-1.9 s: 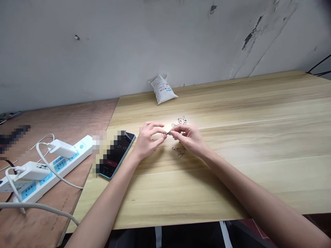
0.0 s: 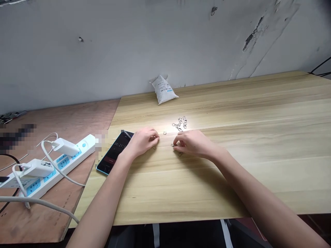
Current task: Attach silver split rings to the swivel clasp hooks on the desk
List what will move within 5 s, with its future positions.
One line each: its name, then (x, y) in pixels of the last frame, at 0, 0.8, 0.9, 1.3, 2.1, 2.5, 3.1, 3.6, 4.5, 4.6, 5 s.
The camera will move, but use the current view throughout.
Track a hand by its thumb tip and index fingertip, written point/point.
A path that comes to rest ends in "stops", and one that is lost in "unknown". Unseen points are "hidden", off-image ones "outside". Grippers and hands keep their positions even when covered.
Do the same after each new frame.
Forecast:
silver swivel clasp hook: (174, 145) (175, 145) (175, 143) (179, 134) (181, 134) (183, 130) (184, 125) (172, 131) (172, 132) (173, 132) (172, 135)
silver split ring: hidden (171, 134) (172, 134) (173, 134) (179, 134) (179, 135) (178, 138) (169, 134) (171, 137) (171, 137) (168, 135)
left hand: (159, 138)/(159, 141) (169, 136)/(171, 134) (170, 135)/(171, 135) (172, 135)/(173, 136) (179, 133)/(177, 137) (177, 133)/(178, 138) (176, 137)/(179, 139) (167, 135)/(169, 136) (173, 139)/(171, 140) (172, 138)/(170, 139) (167, 135)/(166, 137)
right hand: (177, 146)/(176, 148) (178, 142)/(183, 147) (178, 141)/(182, 147) (183, 134)/(183, 136) (181, 133)/(183, 136) (184, 128)/(185, 131) (185, 124)/(185, 128) (171, 132)/(170, 136) (171, 131)/(172, 136) (172, 131)/(173, 135) (174, 135)/(174, 137)

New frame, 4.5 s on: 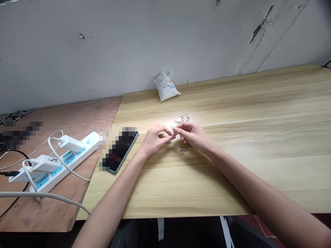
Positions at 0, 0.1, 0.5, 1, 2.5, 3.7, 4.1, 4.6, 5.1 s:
left hand: (175, 137)/(173, 137) (174, 136)/(172, 137) (169, 133)/(168, 134) (170, 134)/(169, 136) (172, 134)/(171, 133) (168, 133)/(168, 135) (168, 134)/(168, 133) (154, 145)/(154, 142) (162, 145)/(162, 146)
right hand: (173, 129)/(174, 134) (174, 128)/(175, 133) (176, 133)/(176, 135) (175, 135)/(176, 136) (172, 137)/(168, 138) (175, 130)/(175, 137) (175, 130)/(174, 134) (185, 144)/(186, 145) (192, 146)/(188, 147)

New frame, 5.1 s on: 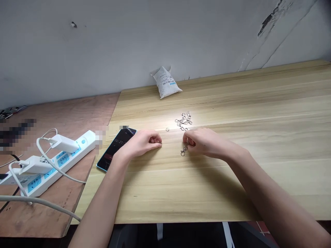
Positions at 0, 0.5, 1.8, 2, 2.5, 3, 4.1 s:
silver swivel clasp hook: (185, 145) (179, 141) (173, 131) (173, 131) (172, 130) (170, 130) (169, 132)
silver split ring: (160, 145) (169, 136) (169, 134) (169, 132) (169, 131) stops
left hand: (162, 145)/(161, 146) (168, 137)/(169, 137) (170, 134)/(170, 134) (172, 133)/(169, 134) (172, 133)/(172, 135) (166, 131)/(167, 133) (165, 133)/(165, 135)
right hand: (193, 146)/(189, 148) (185, 141)/(180, 142) (174, 130)/(173, 132) (174, 130)/(173, 131) (173, 130)/(173, 132) (170, 132)/(171, 134) (172, 133)/(171, 135)

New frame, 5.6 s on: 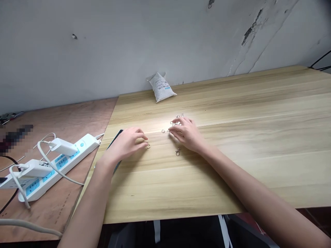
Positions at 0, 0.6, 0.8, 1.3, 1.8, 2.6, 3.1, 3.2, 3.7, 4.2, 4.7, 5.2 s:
silver swivel clasp hook: (178, 152) (178, 152) (177, 148) (174, 145) (174, 146) (171, 141) (167, 143) (167, 143) (167, 140) (167, 139) (164, 139) (165, 136)
silver split ring: (148, 146) (153, 146) (159, 145) (160, 143) (163, 144) (164, 143) (164, 144) (164, 144) (165, 140) (165, 139) (163, 139) (163, 136)
left hand: (150, 143)/(150, 142) (154, 146)/(151, 147) (159, 143)/(155, 145) (158, 143)/(159, 145) (160, 145)/(161, 146) (162, 145)/(162, 145) (163, 144)/(163, 145) (163, 144)/(163, 145) (165, 141)/(163, 142) (166, 140)/(167, 139) (163, 140)/(165, 141) (161, 137)/(162, 137)
right hand: (172, 131)/(169, 132) (180, 150)/(190, 150) (181, 147)/(185, 152) (178, 143)/(183, 147) (180, 146)/(179, 147) (173, 141)/(173, 142) (167, 142)/(169, 144) (167, 142)/(169, 144) (166, 141)/(168, 143) (167, 140)/(169, 142) (166, 144)/(164, 143) (167, 140)/(164, 139)

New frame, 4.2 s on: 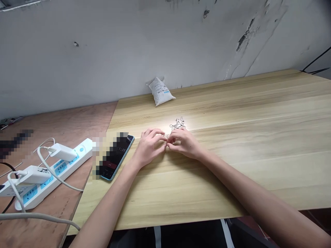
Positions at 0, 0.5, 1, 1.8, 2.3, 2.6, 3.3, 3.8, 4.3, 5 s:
silver swivel clasp hook: (167, 143) (165, 142) (166, 140) (166, 139) (165, 137) (167, 135) (166, 139) (164, 137) (164, 136) (183, 121)
silver split ring: (165, 143) (163, 142) (163, 140) (164, 139) (163, 139) (165, 137) (165, 141) (161, 135) (162, 134) (182, 123)
left hand: (166, 144)/(167, 142) (163, 144)/(165, 145) (162, 140)/(162, 141) (163, 140)/(163, 142) (162, 140)/(163, 142) (165, 138)/(165, 139) (166, 142)/(165, 145) (161, 137)/(160, 138) (161, 135)/(161, 136) (156, 132)/(156, 134)
right hand: (168, 144)/(169, 145) (167, 147)/(164, 146) (167, 143)/(164, 143) (169, 140)/(165, 141) (168, 138)/(163, 138) (170, 133)/(166, 133) (170, 138)/(164, 139) (166, 139)/(162, 138) (165, 138)/(163, 143) (185, 118)/(183, 125)

